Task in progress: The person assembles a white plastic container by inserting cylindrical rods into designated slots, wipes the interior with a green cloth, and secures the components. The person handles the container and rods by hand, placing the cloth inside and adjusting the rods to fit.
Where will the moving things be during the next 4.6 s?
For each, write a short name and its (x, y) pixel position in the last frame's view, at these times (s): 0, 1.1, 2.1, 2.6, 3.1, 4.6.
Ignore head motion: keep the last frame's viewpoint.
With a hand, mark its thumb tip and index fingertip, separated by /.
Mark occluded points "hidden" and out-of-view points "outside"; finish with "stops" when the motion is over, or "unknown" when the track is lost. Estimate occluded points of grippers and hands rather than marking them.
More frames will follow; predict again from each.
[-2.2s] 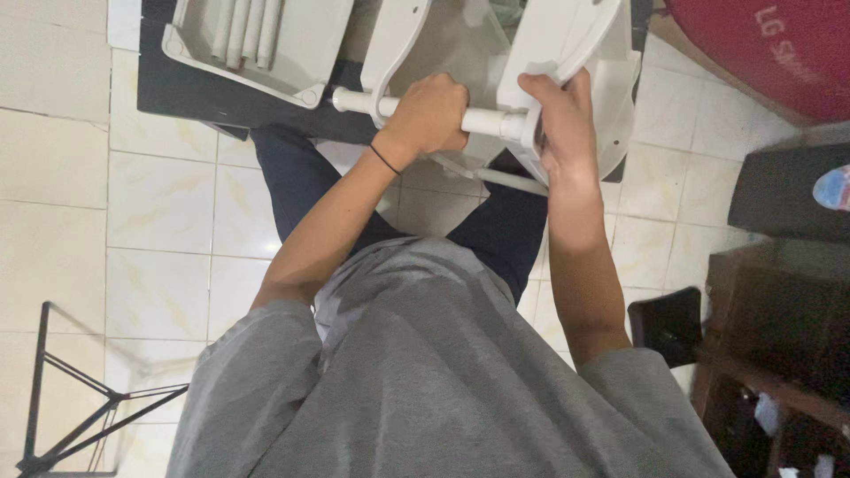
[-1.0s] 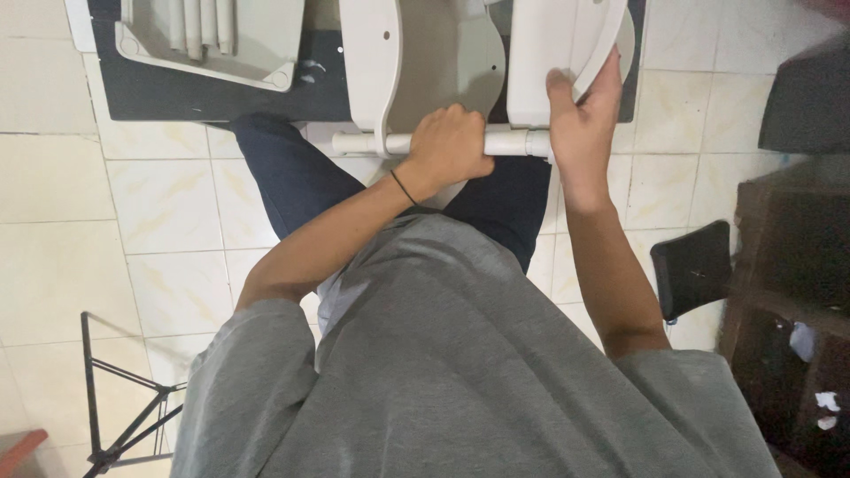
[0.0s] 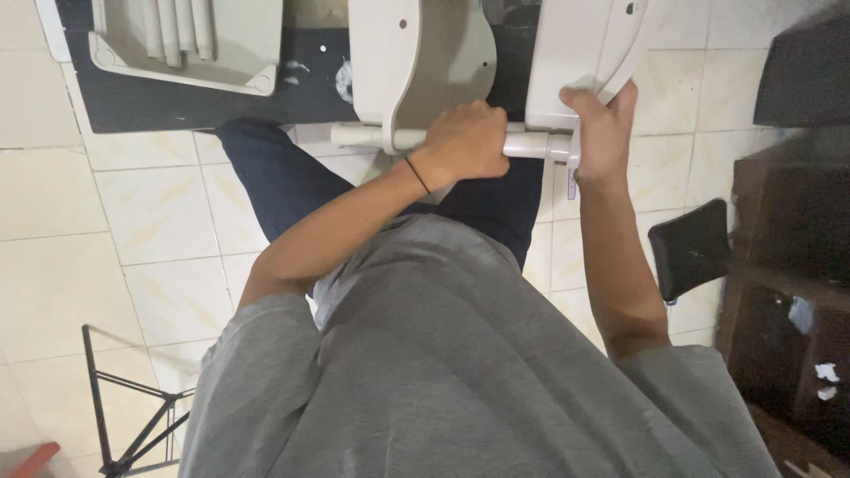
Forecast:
white plastic two-tier rack with rods: (491, 73) (494, 82) (504, 78) (499, 80) (505, 79) (470, 100)
left hand: (494, 160)/(491, 141) (487, 163)/(484, 145) (505, 167)/(501, 144) (482, 193)/(474, 185) (504, 178)/(502, 158) (485, 221)/(478, 219)
right hand: (571, 88)/(600, 54) (552, 102)/(567, 73) (576, 100)/(607, 83) (562, 114)/(594, 92) (568, 114)/(581, 94) (568, 51)/outside

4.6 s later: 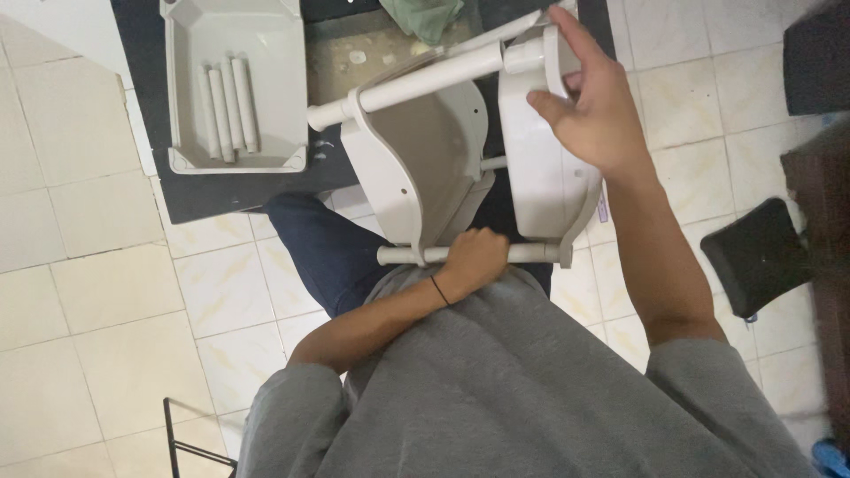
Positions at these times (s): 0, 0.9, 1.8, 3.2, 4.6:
white plastic two-tier rack with rods: (465, 153) (464, 154) (444, 133) (425, 140) (423, 148)
left hand: (502, 255)/(495, 254) (492, 191)/(473, 175) (476, 189)/(454, 173) (469, 206)/(463, 188) (461, 228)/(456, 217)
right hand: (534, 104)/(552, 12) (565, 163)/(600, 94) (550, 123)/(552, 75) (529, 167)/(513, 143) (509, 153)/(497, 168)

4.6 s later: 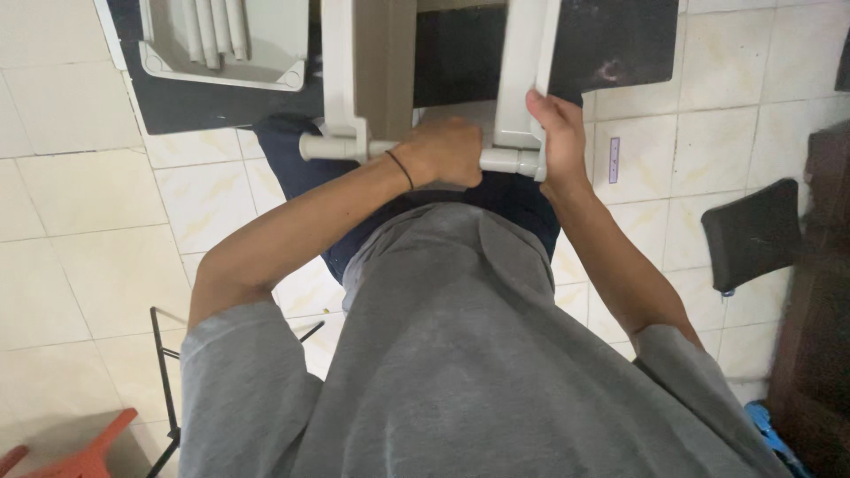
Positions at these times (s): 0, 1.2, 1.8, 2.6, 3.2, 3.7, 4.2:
white plastic two-tier rack with rods: (438, 80) (444, 63) (445, 43) (434, 37) (443, 29) (432, 19) (440, 19)
left hand: (470, 177)/(466, 165) (471, 174)/(471, 157) (473, 171)/(473, 159) (297, 56)/(290, 53) (346, 38)/(342, 15) (358, 19)/(329, 7) (386, 51)/outside
right hand: (535, 94)/(518, 112) (541, 104)/(524, 112) (544, 103)/(527, 109) (521, 74)/(523, 56) (521, 60)/(522, 34) (518, 44)/(516, 32) (511, 50)/(507, 37)

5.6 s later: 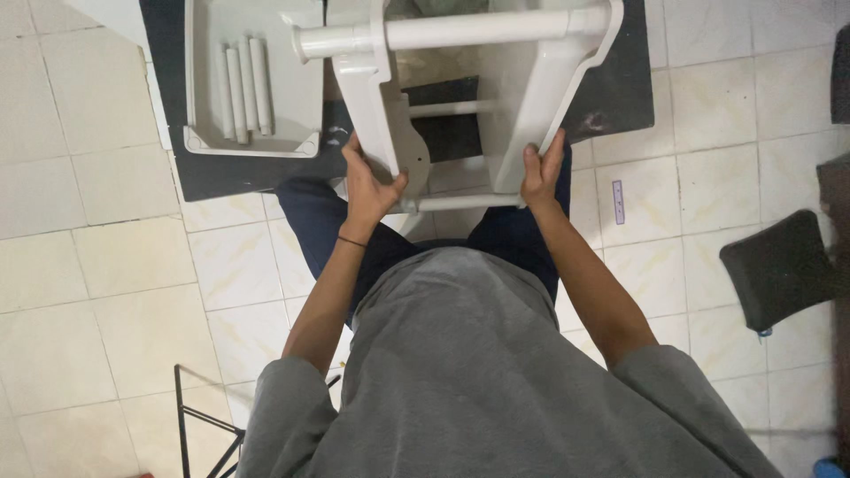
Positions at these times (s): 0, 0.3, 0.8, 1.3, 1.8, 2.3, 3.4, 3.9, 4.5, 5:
white plastic two-tier rack with rods: (465, 93) (463, 111) (446, 116) (442, 115) (441, 121) (441, 125) (446, 130) stops
left hand: (406, 170)/(358, 132) (405, 244)/(375, 219) (501, 187)/(461, 165) (468, 199)/(465, 183) (471, 201)/(465, 189) (471, 204)/(469, 198) (476, 201)/(475, 199) (481, 222)/(477, 205) (483, 195)/(480, 200) (480, 212)/(480, 198)
right hand: (531, 145)/(544, 119) (537, 179)/(534, 151) (524, 218)/(516, 190) (543, 122)/(530, 109) (519, 145)/(509, 141) (519, 147)/(512, 141) (523, 150)/(519, 142) (515, 161)/(517, 148) (525, 152)/(520, 144) (522, 157)/(517, 146)

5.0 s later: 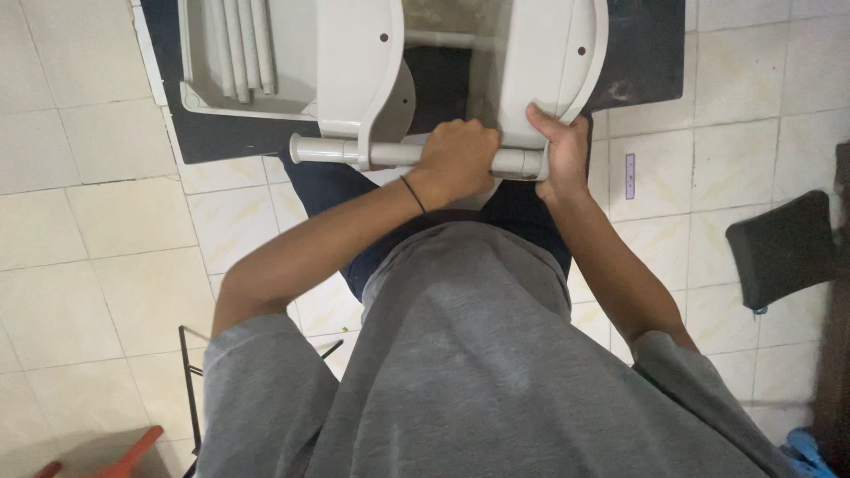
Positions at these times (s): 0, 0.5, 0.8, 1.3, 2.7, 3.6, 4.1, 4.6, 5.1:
white plastic two-tier rack with rods: (454, 80) (454, 84) (466, 86) (463, 104) (468, 96) (446, 106) (445, 104) (434, 79) (438, 70)
left hand: (485, 171)/(486, 156) (469, 181)/(467, 170) (473, 166)/(473, 161) (480, 206)/(484, 200) (471, 222)/(474, 207) (471, 107)/(458, 78) (467, 118)/(462, 89) (459, 138)/(454, 116) (468, 146)/(465, 137)
right hand: (535, 110)/(530, 99) (535, 117)/(538, 97) (540, 120)/(545, 106) (589, 118)/(574, 97) (564, 93)/(567, 82) (601, 103)/(567, 92) (555, 54)/(536, 47) (522, 65)/(514, 56) (519, 91)/(524, 72)

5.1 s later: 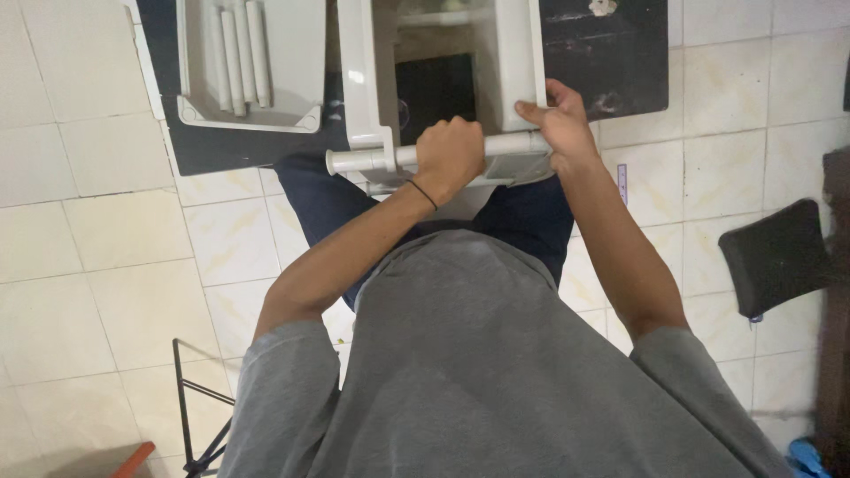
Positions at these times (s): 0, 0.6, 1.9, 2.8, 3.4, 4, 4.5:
white plastic two-tier rack with rods: (441, 86) (429, 96) (437, 100) (432, 92) (424, 60) (433, 43) (427, 54)
left hand: (470, 157)/(467, 149) (462, 202)/(449, 200) (474, 196)/(472, 185) (465, 196)/(459, 180) (461, 193)/(457, 184) (472, 126)/(465, 118) (484, 82)/(439, 95)
right hand: (518, 105)/(521, 88) (493, 134)/(491, 128) (506, 155)/(505, 137) (495, 154)/(498, 132) (476, 5)/(480, 3) (509, 71)/(511, 68) (510, 125)/(511, 111)

